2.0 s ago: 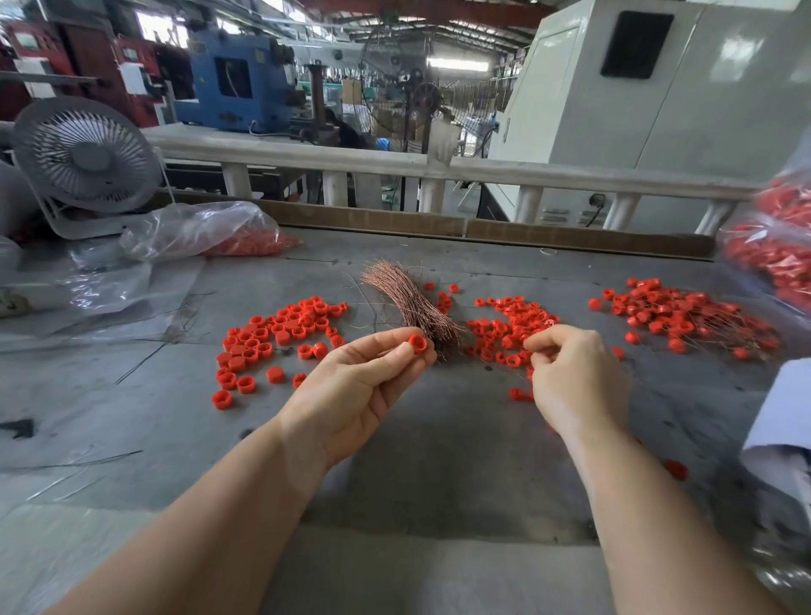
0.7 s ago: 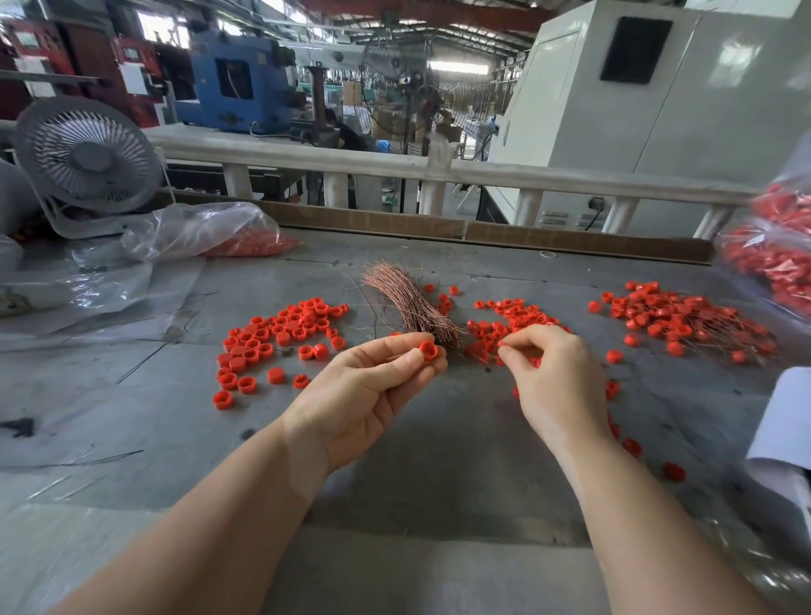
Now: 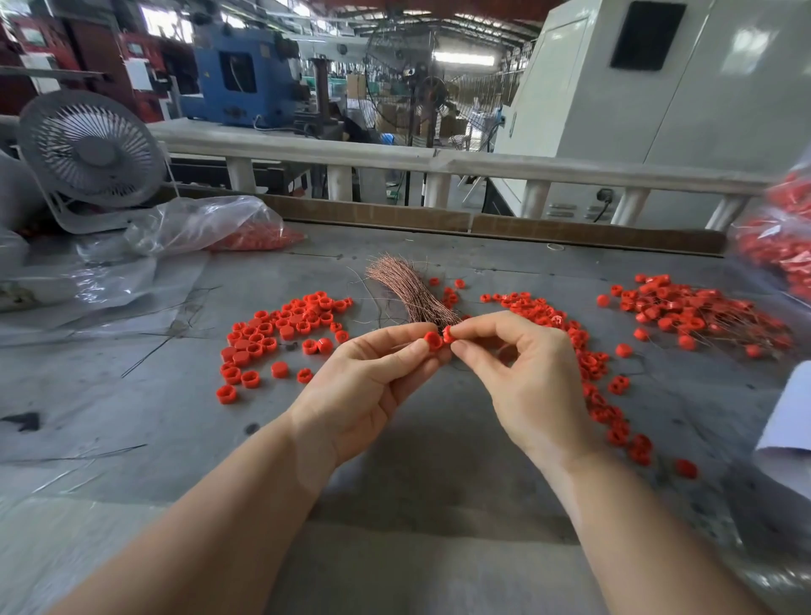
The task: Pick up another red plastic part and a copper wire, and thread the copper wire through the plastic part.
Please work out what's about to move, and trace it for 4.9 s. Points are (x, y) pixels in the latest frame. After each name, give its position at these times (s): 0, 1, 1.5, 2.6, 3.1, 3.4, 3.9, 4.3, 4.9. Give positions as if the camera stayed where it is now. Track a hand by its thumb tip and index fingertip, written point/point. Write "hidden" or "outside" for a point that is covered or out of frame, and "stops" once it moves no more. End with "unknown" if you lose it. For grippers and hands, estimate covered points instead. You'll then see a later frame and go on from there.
right hand: (449, 341)/(444, 331) (445, 342)/(438, 340) (442, 347)/(440, 344) (445, 347)/(440, 346) (447, 342)/(440, 342) stops

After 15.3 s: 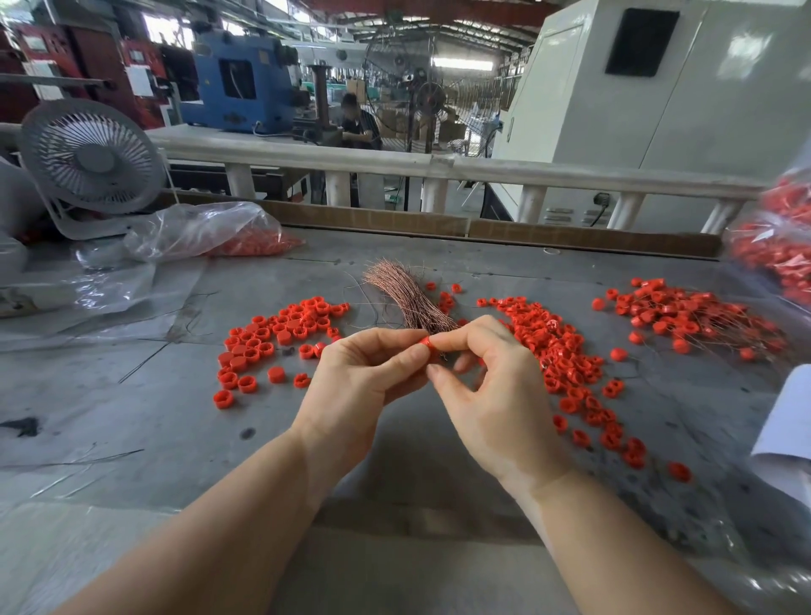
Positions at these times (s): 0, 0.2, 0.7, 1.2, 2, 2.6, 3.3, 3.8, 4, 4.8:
red plastic cap: (427, 345) (433, 348) (442, 350) (447, 354) (438, 361) (429, 346) (426, 345) (431, 351) (430, 352) (423, 348)
small red plastic insert: (431, 346) (436, 349) (444, 352) (449, 355) (440, 351) (433, 347) (429, 345) (433, 351) (433, 352) (427, 348)
left hand: (426, 354)/(435, 340) (430, 359)/(438, 345) (431, 351)/(448, 348) (429, 354)/(454, 350) (441, 357)/(439, 356) (431, 358)/(430, 340) (432, 354)/(426, 339) (440, 358)/(429, 343) (436, 357)/(426, 343) (424, 351)/(410, 337)
right hand: (428, 361)/(425, 345) (431, 359)/(433, 346) (440, 353)/(446, 350) (447, 354)/(454, 359) (436, 360)/(442, 359) (455, 351)/(457, 313) (427, 349)/(423, 341) (427, 359)/(436, 356) (426, 357)/(435, 357) (433, 353)/(435, 351)

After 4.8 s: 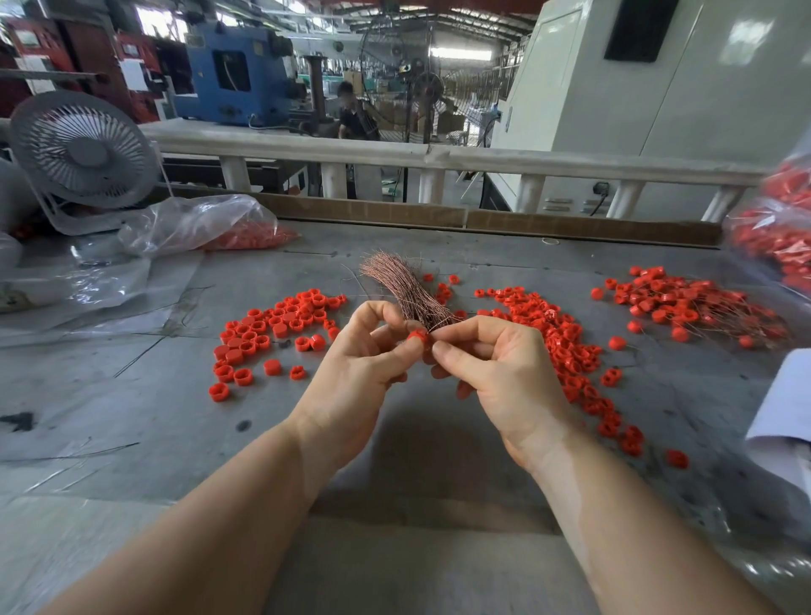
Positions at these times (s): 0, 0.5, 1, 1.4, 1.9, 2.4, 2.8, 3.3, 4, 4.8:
red plastic cap: (417, 337) (423, 339) (428, 337) (432, 334) (431, 335) (432, 342) (429, 335) (421, 336) (432, 330) (435, 339)
small red plastic insert: (421, 337) (427, 339) (430, 338) (435, 334) (433, 335) (433, 342) (434, 335) (426, 336) (435, 330) (438, 339)
thin copper wire: (431, 332) (434, 334) (433, 326) (435, 323) (434, 323) (434, 329) (436, 312) (431, 256) (435, 311) (437, 329)
left hand: (418, 341)/(403, 327) (424, 342)/(407, 331) (427, 345)/(431, 333) (431, 345)/(437, 331) (430, 348)/(437, 329) (431, 354)/(435, 340) (428, 341)/(440, 327) (418, 333)/(426, 326) (428, 342)/(436, 324) (428, 352)/(436, 344)
right hand: (428, 343)/(429, 340) (436, 343)/(432, 342) (419, 345)/(433, 341) (423, 341)/(435, 338) (423, 343)/(429, 338) (423, 349)/(430, 344) (438, 330)/(429, 326) (453, 342)/(428, 303) (431, 333)/(423, 316) (428, 342)/(426, 338)

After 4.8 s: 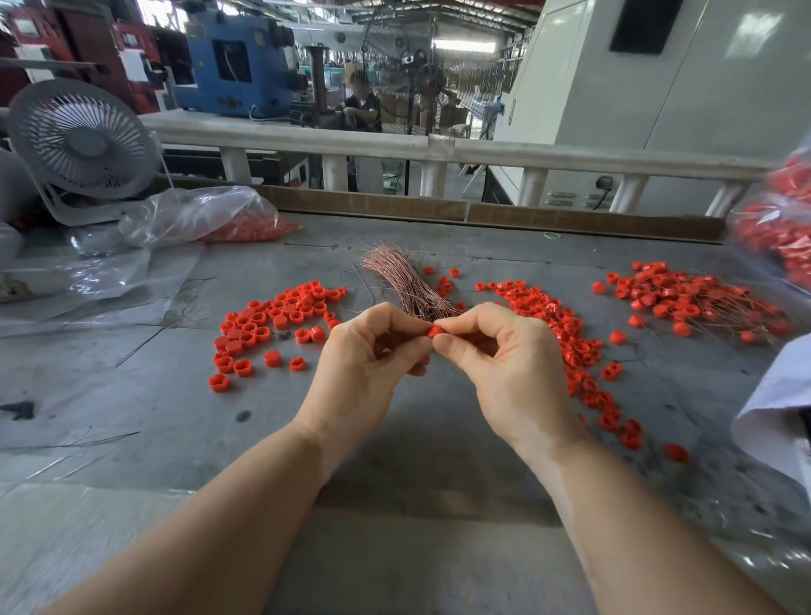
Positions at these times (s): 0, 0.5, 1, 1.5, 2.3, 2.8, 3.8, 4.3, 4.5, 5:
thin copper wire: (437, 321) (437, 332) (435, 336) (440, 339) (443, 326) (437, 335) (434, 373) (438, 371) (439, 371) (432, 374)
left hand: (429, 344)/(436, 336) (427, 333)/(444, 311) (427, 336)/(442, 318) (429, 338)/(436, 322) (432, 337)/(432, 314) (433, 340)/(440, 310) (424, 339)/(433, 337) (434, 336)/(441, 327) (440, 340)/(449, 315) (450, 339)/(441, 326)
right hand: (428, 334)/(426, 330) (429, 328)/(435, 313) (429, 332)/(433, 322) (427, 345)/(424, 330) (442, 322)/(437, 313) (428, 328)/(428, 309) (425, 336)/(426, 328) (430, 330)/(432, 326) (448, 320)/(440, 315) (436, 325)/(431, 321)

